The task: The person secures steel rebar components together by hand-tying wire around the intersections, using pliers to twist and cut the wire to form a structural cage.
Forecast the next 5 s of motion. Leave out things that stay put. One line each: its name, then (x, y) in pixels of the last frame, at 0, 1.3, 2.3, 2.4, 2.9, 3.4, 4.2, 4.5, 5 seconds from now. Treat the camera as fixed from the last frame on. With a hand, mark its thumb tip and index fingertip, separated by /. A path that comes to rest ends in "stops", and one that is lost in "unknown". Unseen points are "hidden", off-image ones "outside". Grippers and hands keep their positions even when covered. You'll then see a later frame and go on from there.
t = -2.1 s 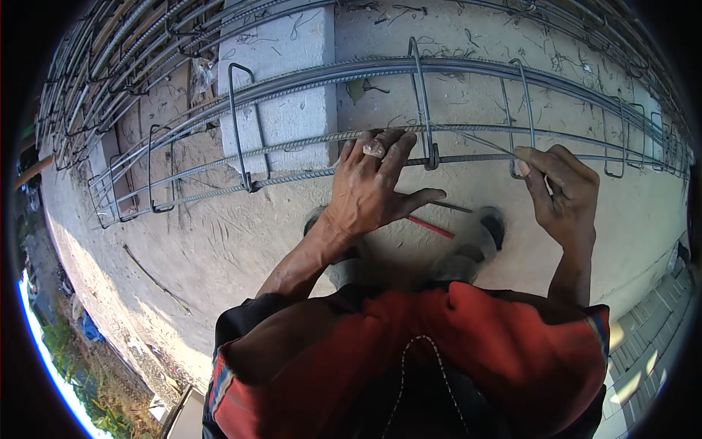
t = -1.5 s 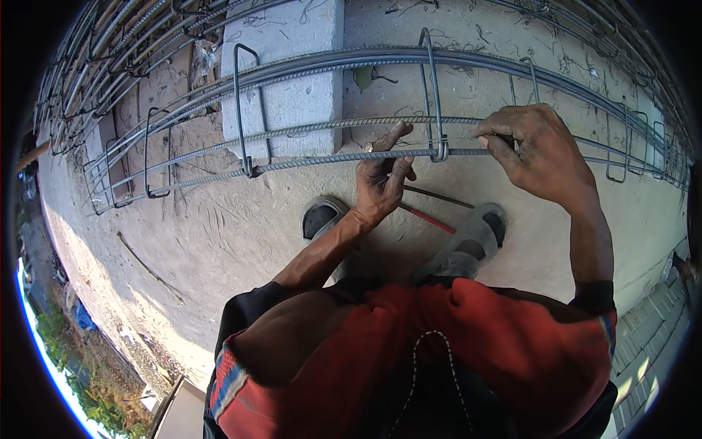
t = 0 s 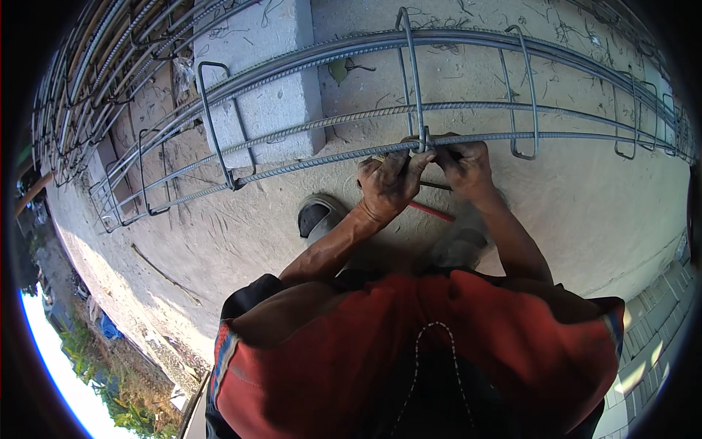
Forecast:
folded tie wire: (426, 144) (431, 135) (434, 155) (442, 155) (429, 167) (419, 189) (421, 148) (425, 149) (431, 152)
left hand: (429, 157)/(417, 155) (432, 155)/(422, 160) (425, 157)/(421, 154) (437, 167)/(430, 163) (427, 177)/(436, 170) (428, 189)/(433, 189) (387, 159)/(388, 156) (429, 141)/(435, 128) (412, 144)/(420, 91)
right hand: (431, 153)/(428, 152) (450, 128)/(449, 115) (444, 196)/(443, 162) (453, 196)/(451, 162) (444, 212)/(445, 183) (431, 183)/(404, 180) (456, 151)/(451, 144) (434, 166)/(440, 165) (433, 140)/(423, 168)

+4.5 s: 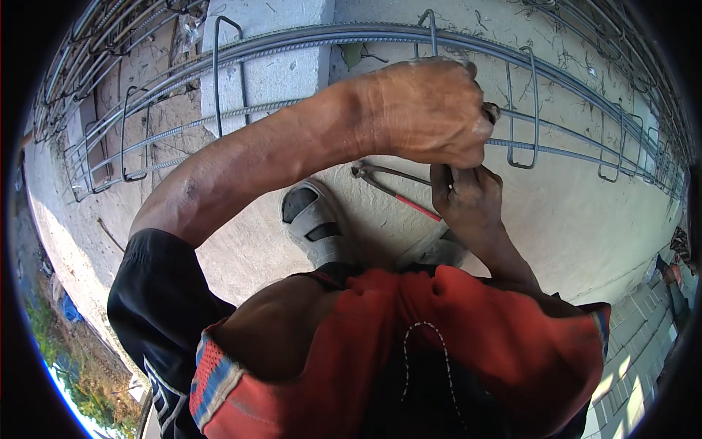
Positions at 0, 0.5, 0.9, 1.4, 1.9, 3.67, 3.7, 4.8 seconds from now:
red-handled pincer pliers: (399, 187) (399, 187) (399, 187) (399, 187) (402, 182) (447, 155) (448, 158) (425, 163)
folded tie wire: (431, 141) (435, 145) (444, 149) (435, 170) (452, 167) (452, 167) (452, 167) (443, 169)
left hand: (440, 132)/(447, 120) (414, 136)/(432, 85) (431, 134)/(441, 90) (409, 135)/(420, 92) (421, 136)/(443, 84) (474, 188)/(521, 200) (477, 190)/(520, 203) (393, 99)/(411, 126)
right hand: (437, 159)/(444, 158) (441, 133)/(426, 159) (440, 165)/(451, 131) (435, 158)/(433, 165) (416, 207)/(421, 201) (477, 275)/(480, 222) (478, 278)/(484, 222) (486, 259)/(517, 207)

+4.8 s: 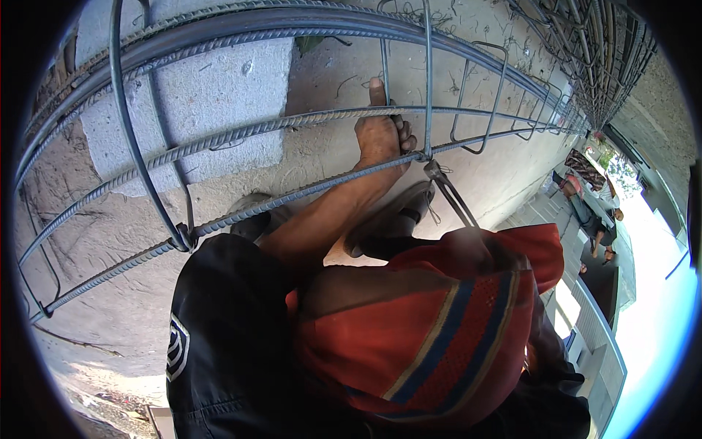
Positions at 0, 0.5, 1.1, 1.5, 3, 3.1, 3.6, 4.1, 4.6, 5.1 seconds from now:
red-handled pincer pliers: (457, 203) (465, 214) (487, 208) (483, 209) (480, 205) (475, 202) (477, 208) (495, 210) (560, 224) (461, 207)
folded tie wire: (429, 168) (462, 168) (460, 164) (464, 169) (454, 168) (453, 168) (456, 162) (455, 161) (444, 160) (444, 160)
left hand: (370, 80)/(389, 114) (401, 67)/(417, 105) (407, 72)/(422, 108) (409, 73)/(423, 109) (410, 69)/(420, 103) (409, 69)/(419, 103) (414, 69)/(425, 103) (411, 69)/(421, 103) (399, 78)/(417, 102) (398, 148)/(389, 109)
right hand: (480, 259)/(501, 216) (477, 252)/(452, 272) (472, 264)/(489, 229) (479, 268)/(491, 226) (480, 241)/(509, 202) (483, 232)/(512, 201) (475, 259)/(486, 219) (506, 215)/(458, 234) (548, 256)/(543, 247) (474, 222)/(470, 209)

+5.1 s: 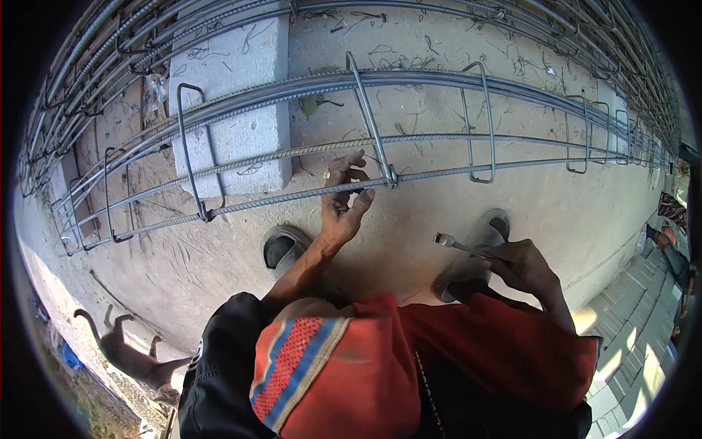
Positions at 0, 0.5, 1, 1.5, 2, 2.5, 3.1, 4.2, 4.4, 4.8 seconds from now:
red-handled pincer pliers: (472, 250) (430, 213) stops
folded tie wire: hidden hidden hidden hidden hidden (262, 256) (405, 218) (465, 213) (491, 193) (458, 113)
small bunch of tie wires: hidden hidden (161, 221) (144, 215) (234, 262) (288, 221) stops
curved strand of tie wire: hidden hidden hidden hidden hidden hidden (426, 238) (501, 199) stops
left hand: (370, 189)/(358, 158) (348, 211)/(340, 202) (277, 240)/(276, 240) (146, 195)/(125, 208) (215, 240)/(210, 239) (238, 253)/(237, 247) (401, 216)/(380, 199) (455, 224)/(449, 212) (383, 202)/(346, 185) (364, 151)/(370, 142)
right hand: (487, 264)/(482, 251) (463, 203)/(466, 191) (442, 165)/(444, 152) (449, 168)/(453, 158) (462, 183)/(463, 164) (504, 226)/(507, 214) (439, 245)/(425, 242) (478, 221)/(474, 201) (492, 200)/(500, 179) (479, 138)/(487, 105)

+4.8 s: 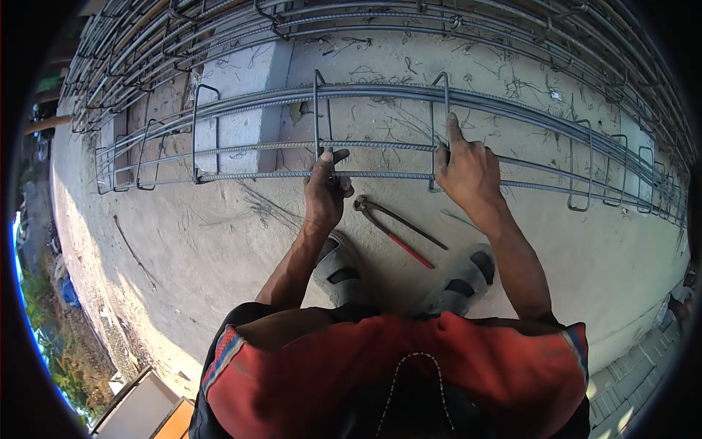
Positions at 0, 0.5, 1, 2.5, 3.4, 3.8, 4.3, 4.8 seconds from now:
folded tie wire: (421, 126) (472, 136) (485, 134) hidden (493, 271) (522, 165) (495, 161) (494, 178)
rectangular steel stirrup: (440, 132) (474, 139) (489, 133) (482, 140) (493, 136) stops
left hand: (321, 153)/(339, 149) (324, 155)/(337, 160) (310, 159)/(336, 158) (481, 250)/(492, 205) (456, 262)/(475, 248) (454, 214)/(432, 189) (497, 190)/(461, 162) (495, 189)/(482, 177)
right hand: (442, 152)/(457, 121) (488, 156)/(494, 126) (495, 149)/(502, 122) (512, 255)/(504, 237) (516, 272)/(508, 268) (553, 181)/(543, 166) (528, 161)/(516, 157) (521, 182)/(509, 179)

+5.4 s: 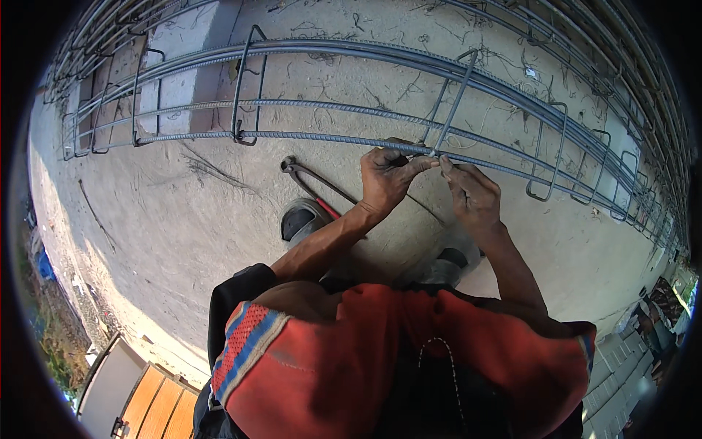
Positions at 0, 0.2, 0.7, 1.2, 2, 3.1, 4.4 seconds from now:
folded tie wire: (435, 157) (433, 159) (433, 159) (429, 157) (427, 159) (438, 151) (430, 176)
left hand: (432, 163)/(423, 153) (432, 164)/(419, 163) (427, 167)/(419, 169) (427, 166)/(426, 162) (432, 161)/(423, 172) (440, 161)/(428, 175) (424, 195)/(431, 188)
right hand: (452, 176)/(442, 158) (450, 176)/(442, 160) (451, 177)/(442, 155) (443, 172)/(438, 155) (437, 150)/(434, 148) (461, 148)/(460, 143) (426, 212)/(424, 187)

